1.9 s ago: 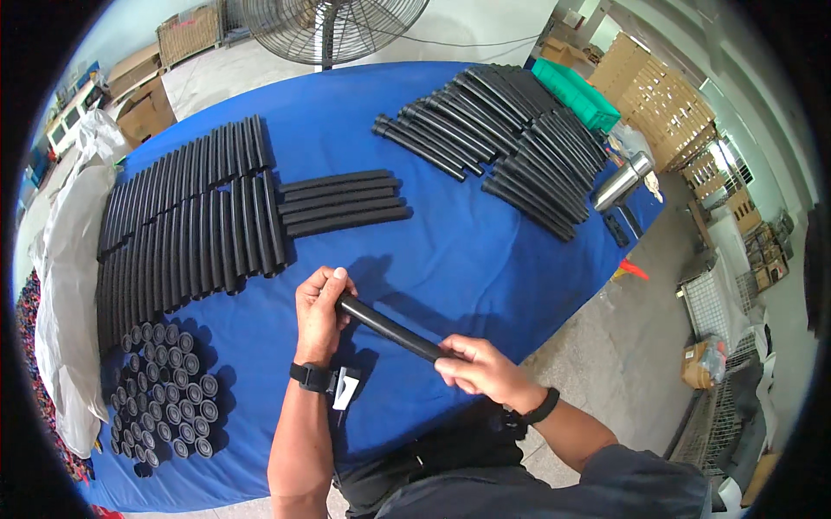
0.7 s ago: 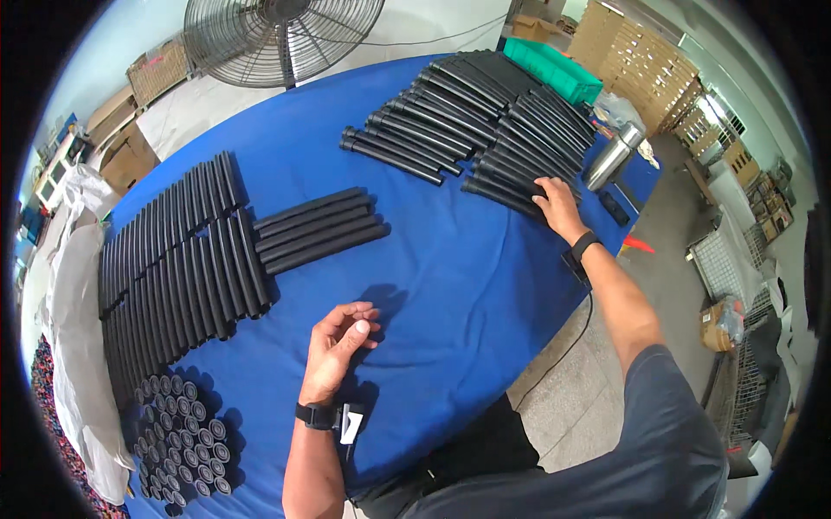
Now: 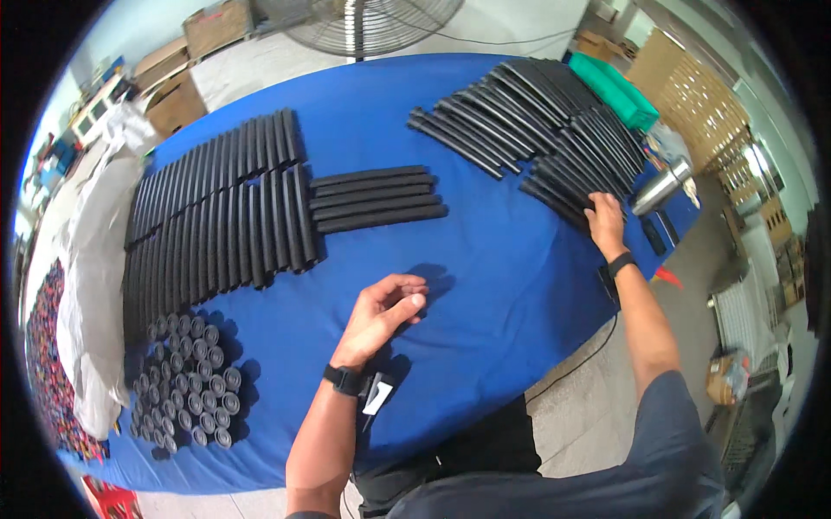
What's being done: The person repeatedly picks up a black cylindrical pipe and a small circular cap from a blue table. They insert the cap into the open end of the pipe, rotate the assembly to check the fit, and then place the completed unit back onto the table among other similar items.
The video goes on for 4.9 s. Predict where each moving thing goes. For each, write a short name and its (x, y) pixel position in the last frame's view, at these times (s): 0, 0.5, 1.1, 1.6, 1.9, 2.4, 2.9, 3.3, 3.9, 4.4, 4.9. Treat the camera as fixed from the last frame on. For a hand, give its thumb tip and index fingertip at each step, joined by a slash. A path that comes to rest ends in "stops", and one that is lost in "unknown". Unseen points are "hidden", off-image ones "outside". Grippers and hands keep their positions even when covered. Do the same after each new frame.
black pipe: (380, 218) (380, 218) (387, 246) (454, 297) (447, 296) (443, 300) (444, 300) (448, 298) (456, 325) (464, 339) (465, 322)
small black round cap: (232, 378) (232, 378) (232, 378) (232, 378) (232, 378) (282, 359) (354, 329) (383, 324) hidden hidden hidden
left hand: (420, 297)/(423, 285) (419, 289)/(411, 321) (423, 289)/(412, 325) (410, 276)/(406, 308) (382, 304)/(373, 316) (246, 388)/(234, 368) (340, 324)/(348, 305) (392, 294)/(399, 300) (427, 354)/(443, 310) (420, 363)/(448, 325) (440, 350)/(454, 314)
right hand: (589, 211)/(592, 195) (451, 237)/(440, 206) (423, 267)/(419, 244) (481, 329)/(483, 301) (473, 331)/(477, 305) (472, 333)/(478, 308) (473, 335)/(478, 308) (473, 332)/(481, 312) (467, 346)/(471, 317) (471, 342)/(475, 323) (483, 310)/(473, 320)

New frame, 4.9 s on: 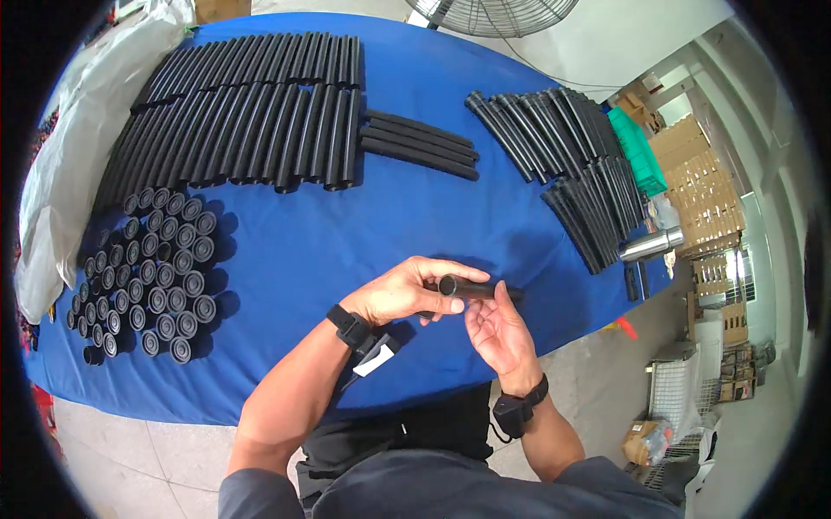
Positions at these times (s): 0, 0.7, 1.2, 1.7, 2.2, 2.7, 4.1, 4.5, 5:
black pipe: (480, 291) (483, 300) (477, 302) (472, 306) (440, 313) (420, 311) (413, 309) (435, 322) (434, 313)
small black round cap: hidden hidden (406, 245) (405, 244) (400, 240) (384, 237) (373, 252) (397, 248) (390, 260)
left hand: (464, 306)/(482, 278) (459, 317)/(488, 283) (398, 222)/(412, 210) (391, 207)/(417, 228) (372, 202)/(414, 223) (363, 199)/(396, 228) (349, 197)/(375, 229) (423, 241)/(411, 258) (406, 230)/(396, 252)
right hand: (499, 285)/(485, 292) (483, 307)/(491, 287) (497, 311)/(474, 321) (488, 315)/(469, 324) (464, 339)/(438, 342) (446, 334)/(422, 344) (421, 356)/(430, 335) (448, 362)/(427, 358) (448, 350)/(454, 322)

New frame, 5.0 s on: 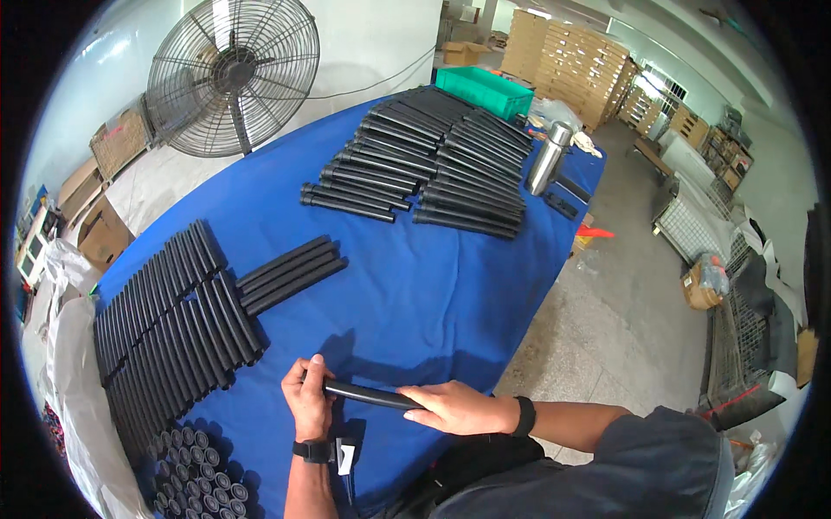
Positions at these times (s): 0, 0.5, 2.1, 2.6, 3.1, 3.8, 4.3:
black pipe: (379, 397) (384, 399) (381, 395) (382, 403) (384, 394) (384, 392) (385, 380)
left hand: (315, 355)/(322, 375) (312, 356)/(322, 378) (308, 356)/(319, 375) (308, 355)/(320, 374) (313, 355)/(324, 373) (323, 351)/(335, 367) (327, 345)/(337, 360)
right hand: (409, 416)/(401, 391) (414, 419)/(410, 399) (416, 409)/(417, 401) (415, 409)/(409, 419) (416, 417)/(417, 394) (428, 410)/(427, 400) (432, 396)/(431, 383)

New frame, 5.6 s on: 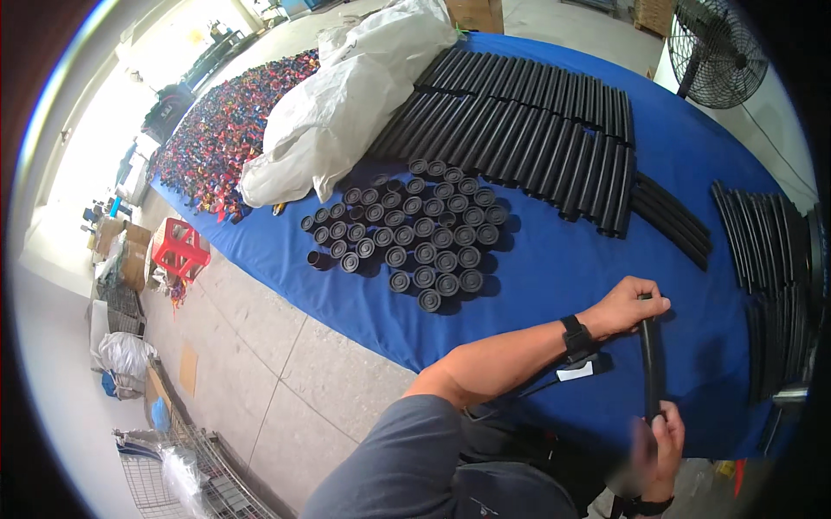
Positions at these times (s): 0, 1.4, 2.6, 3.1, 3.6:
black pipe: (652, 370) (749, 251) (739, 231) hidden hidden
left hand: (668, 302)/(656, 316) (654, 317)/(659, 292) (647, 329)/(653, 317) (656, 325)/(657, 318) (662, 321)/(662, 319)
right hand: (660, 411)/(646, 409) (749, 296)/(757, 290) (746, 260)/(754, 253) (682, 271)/(692, 241) (676, 274)/(686, 245)

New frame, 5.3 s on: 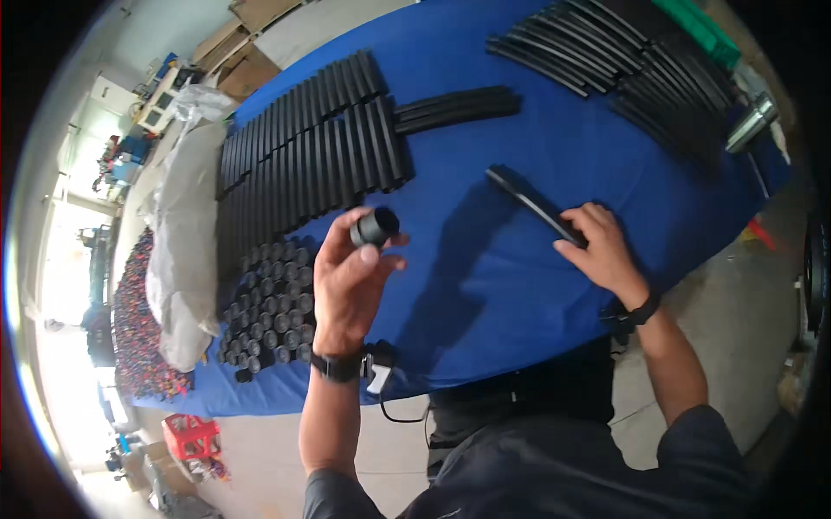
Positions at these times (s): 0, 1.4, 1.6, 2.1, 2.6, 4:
black pipe: (536, 206) (538, 247) (536, 252) (542, 265) (556, 235) (555, 253)
small black round cap: (375, 228) hidden hidden hidden hidden (467, 197)
left hand: (378, 250)/(377, 212) (514, 273)/(544, 233) (514, 281)/(547, 239) (518, 283)/(554, 241) (533, 255)/(549, 208) (450, 181)/(477, 171)
right hand: (563, 244)/(568, 219) (551, 265)/(558, 232) (555, 262)/(557, 235) (562, 259)/(561, 236) (593, 211)/(579, 219) (562, 280)/(554, 264)

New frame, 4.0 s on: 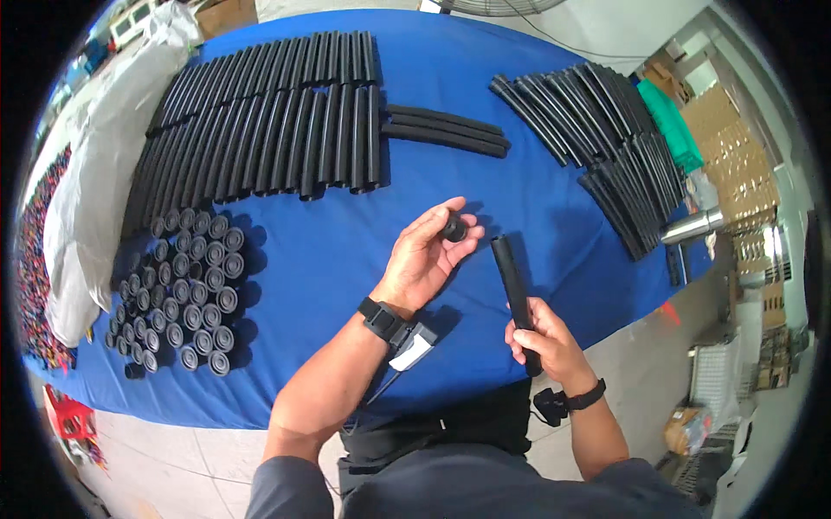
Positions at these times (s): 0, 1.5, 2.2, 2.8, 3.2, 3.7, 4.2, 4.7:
black pipe: (517, 301) (470, 307) (473, 305) (471, 299) (456, 302) (454, 302) (458, 316) (482, 309)
small black round cap: (453, 227) (435, 233) (439, 239) (437, 234) (418, 254) (416, 253) (411, 250) (439, 238)
left hand: (438, 204)/(464, 202) (405, 191)/(452, 226) (427, 202)/(451, 235) (419, 201)/(451, 228) (378, 194)/(425, 220) (377, 194)/(419, 224) (381, 193)/(417, 221) (469, 230)/(463, 242)
right hand: (519, 327)/(510, 311) (492, 332)/(466, 329) (488, 336)/(478, 316) (483, 333)/(485, 308) (474, 340)/(476, 314) (471, 345)/(479, 314) (471, 343)/(456, 339) (496, 349)/(486, 339)

